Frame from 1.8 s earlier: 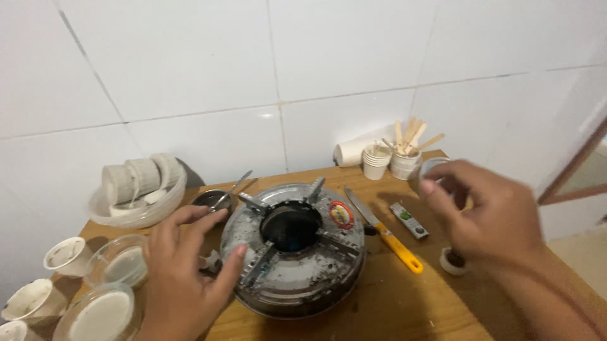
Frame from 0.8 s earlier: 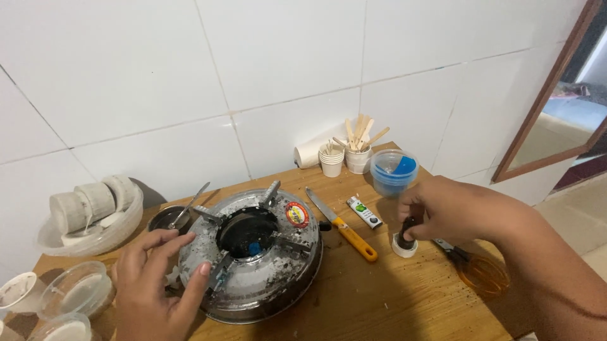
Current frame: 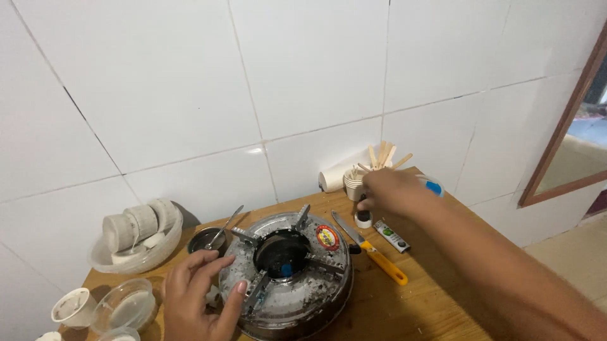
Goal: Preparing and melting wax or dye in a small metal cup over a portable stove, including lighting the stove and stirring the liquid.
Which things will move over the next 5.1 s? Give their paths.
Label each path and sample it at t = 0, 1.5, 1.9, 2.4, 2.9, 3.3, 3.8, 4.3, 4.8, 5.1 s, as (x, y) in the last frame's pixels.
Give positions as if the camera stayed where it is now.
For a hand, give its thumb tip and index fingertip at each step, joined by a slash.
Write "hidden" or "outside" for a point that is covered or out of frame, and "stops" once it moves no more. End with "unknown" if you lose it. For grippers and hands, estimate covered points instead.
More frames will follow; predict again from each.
orange-handled scissors: hidden (485, 200) (428, 157) (411, 169) (404, 173) (402, 175) (402, 176) (398, 178) (402, 169) (402, 173)
left hand: (242, 281)/(232, 258) (241, 275)/(225, 230) (243, 175)/(216, 141) (259, 244)/(221, 190) (244, 237)/(205, 192) (249, 237)/(208, 193) (259, 236)/(217, 196) (258, 228)/(220, 195) (256, 236)/(218, 197) (260, 239)/(221, 198)
right hand: (365, 205)/(381, 205) (493, 218)/(501, 212) (429, 168)/(445, 168) (417, 177)/(424, 178) (412, 181)/(425, 175) (418, 180)/(423, 177) (408, 184)/(421, 178) (415, 181)/(419, 179) (416, 177)/(424, 173) (417, 180)/(425, 178)

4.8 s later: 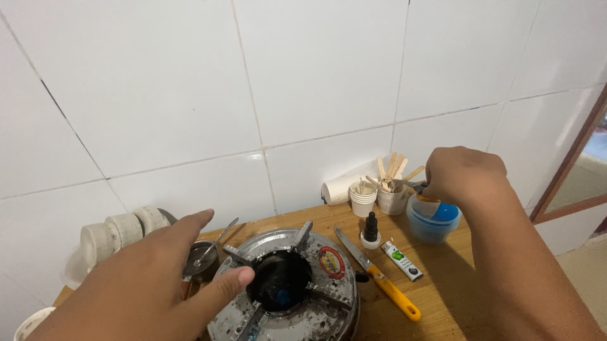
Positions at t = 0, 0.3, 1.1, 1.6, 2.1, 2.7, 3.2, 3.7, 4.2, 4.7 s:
orange-handled scissors: (420, 188) (421, 192) (419, 192) (422, 191) (417, 186) (430, 183) (427, 192) (424, 193) (427, 190) (431, 194)
left hand: (252, 269)/(209, 215) (257, 272)/(213, 216) (260, 278)/(219, 218) (266, 276)/(225, 218) (266, 278)/(229, 219) (268, 276)/(229, 217) (269, 281)/(231, 217) (269, 273)/(224, 214) stops
right hand: (436, 197)/(446, 195) (438, 201)/(447, 200) (426, 202)/(446, 202) (431, 200)/(450, 200) (424, 197)/(441, 200) (432, 193)/(451, 196) (436, 203)/(446, 203) (437, 203)/(446, 204) (434, 199)/(443, 200) (434, 198)/(460, 205)

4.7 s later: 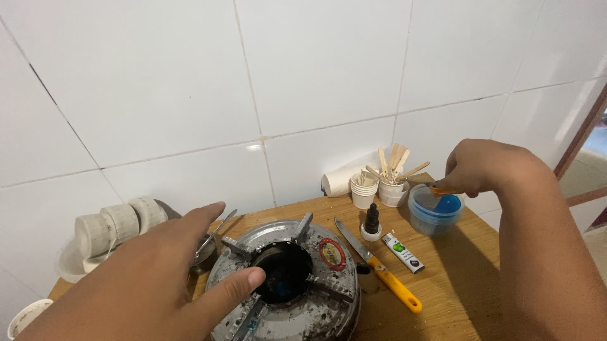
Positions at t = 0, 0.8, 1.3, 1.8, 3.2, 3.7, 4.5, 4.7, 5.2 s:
orange-handled scissors: (432, 186) (430, 179) (426, 178) (434, 178) (433, 224) (452, 185) (441, 179) (424, 201) (414, 215)
short piece of wick: hidden hidden hidden hidden (312, 198) (288, 191) (199, 219) (197, 225) (202, 237)
left hand: (264, 269)/(220, 208) (264, 273)/(221, 209) (265, 275)/(224, 210) (266, 273)/(227, 211) (318, 212)/(301, 211) (285, 200)/(279, 193) (193, 227)/(190, 249) (195, 236)/(195, 261) (199, 254)/(198, 271)
right hand: (436, 190)/(463, 197) (436, 188)/(457, 195) (431, 185)/(454, 193) (439, 186)/(456, 192) (463, 240)/(427, 220) (473, 209)/(458, 202) (437, 189)/(457, 195) (424, 204)/(446, 202) (434, 209)/(434, 206)

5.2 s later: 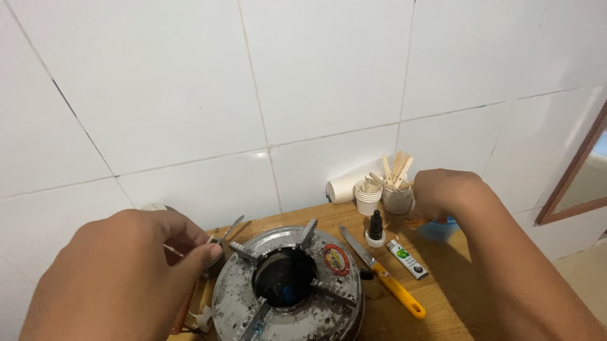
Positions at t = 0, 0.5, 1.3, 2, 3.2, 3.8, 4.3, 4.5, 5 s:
orange-handled scissors: (415, 220) (436, 195) (432, 188) (440, 181) (379, 233) (394, 210) (390, 227) (382, 227) (344, 200)
short piece of wick: (211, 238) (210, 236) (225, 222) (239, 223) (250, 198) (269, 180) (266, 167) (280, 166) (255, 119)
left hand: (208, 254)/(207, 270) (213, 253)/(204, 273) (214, 235)/(224, 245) (233, 234)/(233, 246) (255, 214)/(238, 160) (246, 211)/(241, 158) (241, 198)/(212, 120) (245, 199)/(192, 116) (272, 205)/(187, 138)
right hand: (435, 214)/(435, 211) (444, 202)/(450, 207) (433, 195)/(452, 202) (446, 197)/(466, 195) (400, 248)/(370, 231) (418, 221)/(387, 206) (404, 253)/(377, 233) (399, 247)/(374, 228) (356, 235)/(343, 208)

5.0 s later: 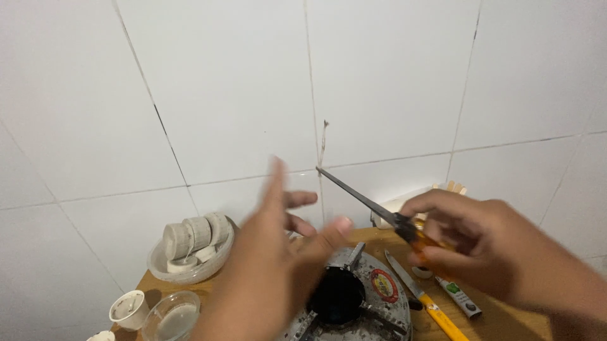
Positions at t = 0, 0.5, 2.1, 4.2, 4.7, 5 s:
orange-handled scissors: (402, 224) (374, 218) (267, 316) hidden (320, 310) (321, 310)
white lighter with green print: (459, 296) hidden (428, 268) (431, 287) (426, 294) (429, 292)
short piece of wick: (323, 145) (396, 83) hidden hidden (382, 247) (387, 247)
left hand: (347, 223)/(272, 160) (404, 224)/(409, 202) (269, 332)/(252, 333) unknown
right hand: (413, 259)/(400, 232) (402, 260)/(381, 212) (436, 258)/(421, 250) (431, 253)/(432, 306) (423, 257)/(434, 316) (421, 260)/(436, 312)

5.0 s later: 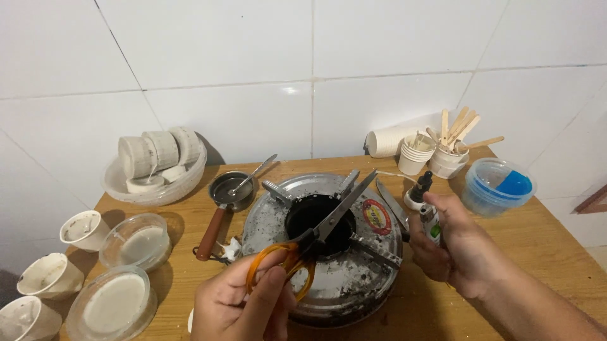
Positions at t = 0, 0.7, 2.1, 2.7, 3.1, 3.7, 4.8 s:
orange-handled scissors: (307, 241) (312, 242) (311, 242) (310, 241) (307, 238) (249, 220) (225, 230)
white lighter with green print: (431, 225) (424, 230) (423, 230) (423, 231) (439, 206) (451, 193) (447, 194)
short piece of wick: (395, 174) (398, 180) (397, 181) (397, 179) (395, 175) (336, 168) (323, 195)
left hand: (279, 266)/(295, 247) (282, 267)/(292, 252) (282, 268)/(290, 248) (281, 267)/(290, 246) (276, 266)/(283, 247) (213, 248)/(213, 225) (186, 247)/(196, 230)
right hand: (423, 191)/(431, 245) (416, 201)/(428, 246) (413, 200)/(423, 249) (413, 201)/(425, 252) (467, 167)/(436, 221) (438, 190)/(454, 210) (433, 189)/(445, 207)

